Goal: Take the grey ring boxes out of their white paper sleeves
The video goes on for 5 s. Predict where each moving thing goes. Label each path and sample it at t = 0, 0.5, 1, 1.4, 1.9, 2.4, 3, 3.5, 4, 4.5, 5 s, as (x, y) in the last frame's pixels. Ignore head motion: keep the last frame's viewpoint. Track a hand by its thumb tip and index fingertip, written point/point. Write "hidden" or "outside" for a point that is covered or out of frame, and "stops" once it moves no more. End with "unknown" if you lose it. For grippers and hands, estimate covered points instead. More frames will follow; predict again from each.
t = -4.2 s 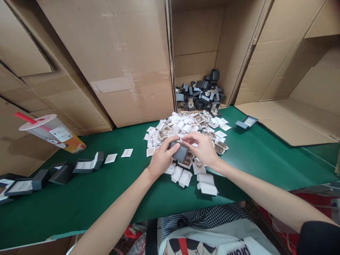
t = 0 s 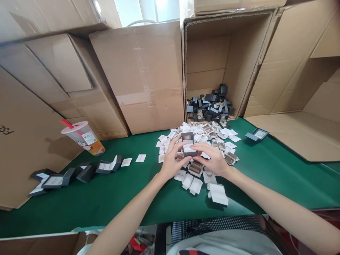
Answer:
grey ring box: (189, 145) (189, 147) (190, 148) (191, 147) (190, 149) (190, 147) (192, 144) (177, 152) (176, 151) (177, 151) (180, 146)
small white lid card: hidden hidden hidden hidden hidden hidden hidden hidden hidden (212, 146) (204, 140)
left hand: (190, 157)/(188, 143) (187, 152)/(186, 150) (189, 156)/(185, 157) (192, 160)/(191, 148) (187, 158)/(192, 155) (186, 159)/(192, 154) (187, 152)/(179, 138) (181, 147)/(182, 146) (178, 149)/(177, 144) (179, 149)/(178, 144) (178, 148)/(176, 137)
right hand: (195, 157)/(190, 150) (194, 160)/(189, 152) (196, 160)/(190, 155) (197, 158)/(193, 151) (196, 160)/(192, 154) (200, 158)/(194, 155) (200, 157)/(194, 154) (210, 142)/(205, 140) (215, 142)/(214, 144) (209, 147)/(208, 147) (208, 140)/(206, 134)

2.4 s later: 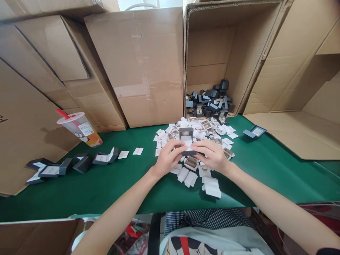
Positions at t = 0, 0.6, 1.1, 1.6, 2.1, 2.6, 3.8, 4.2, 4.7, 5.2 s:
grey ring box: (187, 142) (189, 139) (173, 147) (173, 145) (174, 146) (177, 140) (180, 144) (181, 147) stops
small white lid card: hidden hidden hidden hidden (209, 142) (201, 135) (195, 144) (197, 147) (195, 150) (196, 145)
left hand: (182, 153)/(188, 148) (183, 146)/(176, 132) (178, 141)/(179, 141) (175, 144)/(174, 139) (176, 143)/(175, 138) (175, 142)/(174, 131) (179, 149)/(177, 133) (180, 151)/(180, 133) (179, 156)/(181, 136) (179, 155)/(181, 139)
right hand: (196, 153)/(190, 149) (196, 152)/(191, 148) (207, 138)/(202, 135) (212, 138)/(211, 139) (206, 142)/(205, 142) (205, 135)/(204, 129) (197, 144)/(196, 138) (199, 141)/(195, 141) (199, 150)/(191, 149) (197, 143)/(197, 145)

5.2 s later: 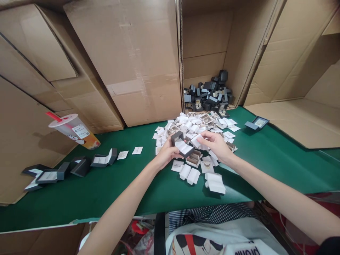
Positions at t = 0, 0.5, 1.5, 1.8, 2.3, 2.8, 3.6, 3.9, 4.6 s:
grey ring box: (182, 145) (180, 141) (191, 148) (191, 150) (189, 148) (188, 148) (191, 152) (189, 152) (171, 141)
small white lid card: (197, 141) (196, 140) (191, 145) (191, 144) (190, 142) (189, 143) (190, 146) (182, 142) (169, 136)
left hand: (180, 152)/(181, 136) (180, 145)/(180, 135) (187, 148)/(190, 142) (188, 149)/(190, 143) (187, 146)/(189, 142) (185, 143)/(189, 146) (190, 148)/(192, 142) (188, 150)/(192, 146) (171, 136)/(170, 133)
right hand: (198, 139)/(197, 141) (199, 139)/(201, 135) (195, 144)/(195, 145) (193, 143)/(195, 137) (194, 143)/(197, 142) (194, 146)/(195, 147) (196, 144)/(196, 140) (195, 149)/(193, 145) (196, 146)/(193, 144)

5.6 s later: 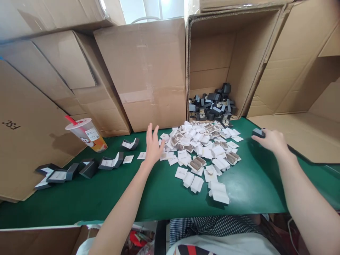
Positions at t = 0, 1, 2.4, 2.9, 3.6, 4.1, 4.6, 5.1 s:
grey ring box: hidden (203, 140) (193, 148) (194, 152) (195, 150) (195, 152) (190, 151) (190, 151)
folded white paper insert: hidden (173, 141) (182, 140) (189, 144) hidden hidden hidden hidden
white paper insert: hidden hidden hidden hidden hidden (217, 145) (216, 135) (200, 141)
left hand: (163, 140)/(158, 127) (174, 149)/(179, 143) (176, 139)/(178, 141) (184, 147)/(184, 147) (183, 149)/(185, 147) (186, 152)/(189, 151) (181, 148)/(184, 149) (182, 149)/(182, 141)

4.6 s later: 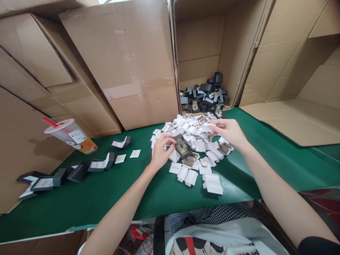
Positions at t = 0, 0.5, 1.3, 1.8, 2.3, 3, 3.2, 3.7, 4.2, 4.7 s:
white paper insert: (208, 127) (191, 134) (191, 137) (188, 138) (182, 145) (182, 148) (182, 148) (183, 148) (191, 147) (187, 154)
left hand: (173, 144)/(176, 145) (174, 144)/(173, 137) (176, 145)/(176, 137) (174, 142)/(173, 137) (175, 142)/(174, 135) (176, 142)/(175, 136) (177, 142)/(176, 136) (178, 144)/(178, 137) (178, 144)/(178, 137) (180, 146)/(180, 139)
right hand: (209, 127)/(208, 129) (197, 138)/(194, 136) (197, 137)/(194, 138) (194, 139)/(191, 141) (190, 145)/(185, 146) (190, 146)/(186, 143) (190, 144)/(189, 143) (188, 147)/(189, 149) (191, 142)/(190, 137) (186, 151)/(185, 151)

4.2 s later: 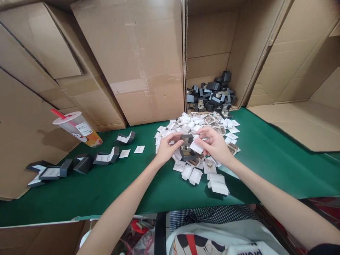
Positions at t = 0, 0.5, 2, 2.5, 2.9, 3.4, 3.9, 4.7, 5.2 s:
grey ring box: (188, 148) (191, 149) (190, 147) (192, 150) (194, 151) (190, 152) (166, 135) (168, 137) (170, 138)
white paper insert: (197, 145) (192, 151) (189, 149) (191, 153) (193, 154) (189, 152) hidden hidden hidden
left hand: (184, 141)/(183, 135) (186, 143)/(186, 136) (185, 142)/(184, 134) (187, 145)/(188, 137) (190, 149)/(192, 139) (190, 156)/(192, 140) (171, 135)/(171, 130) (173, 138)/(173, 130) (176, 140)/(174, 131)
right hand: (197, 140)/(196, 135) (192, 148)/(191, 149) (195, 145)/(196, 148) (192, 147)/(194, 146) (192, 145)/(193, 147) (190, 148)/(189, 144) (210, 136)/(213, 149) (210, 129)/(209, 128) (213, 134)/(223, 135)

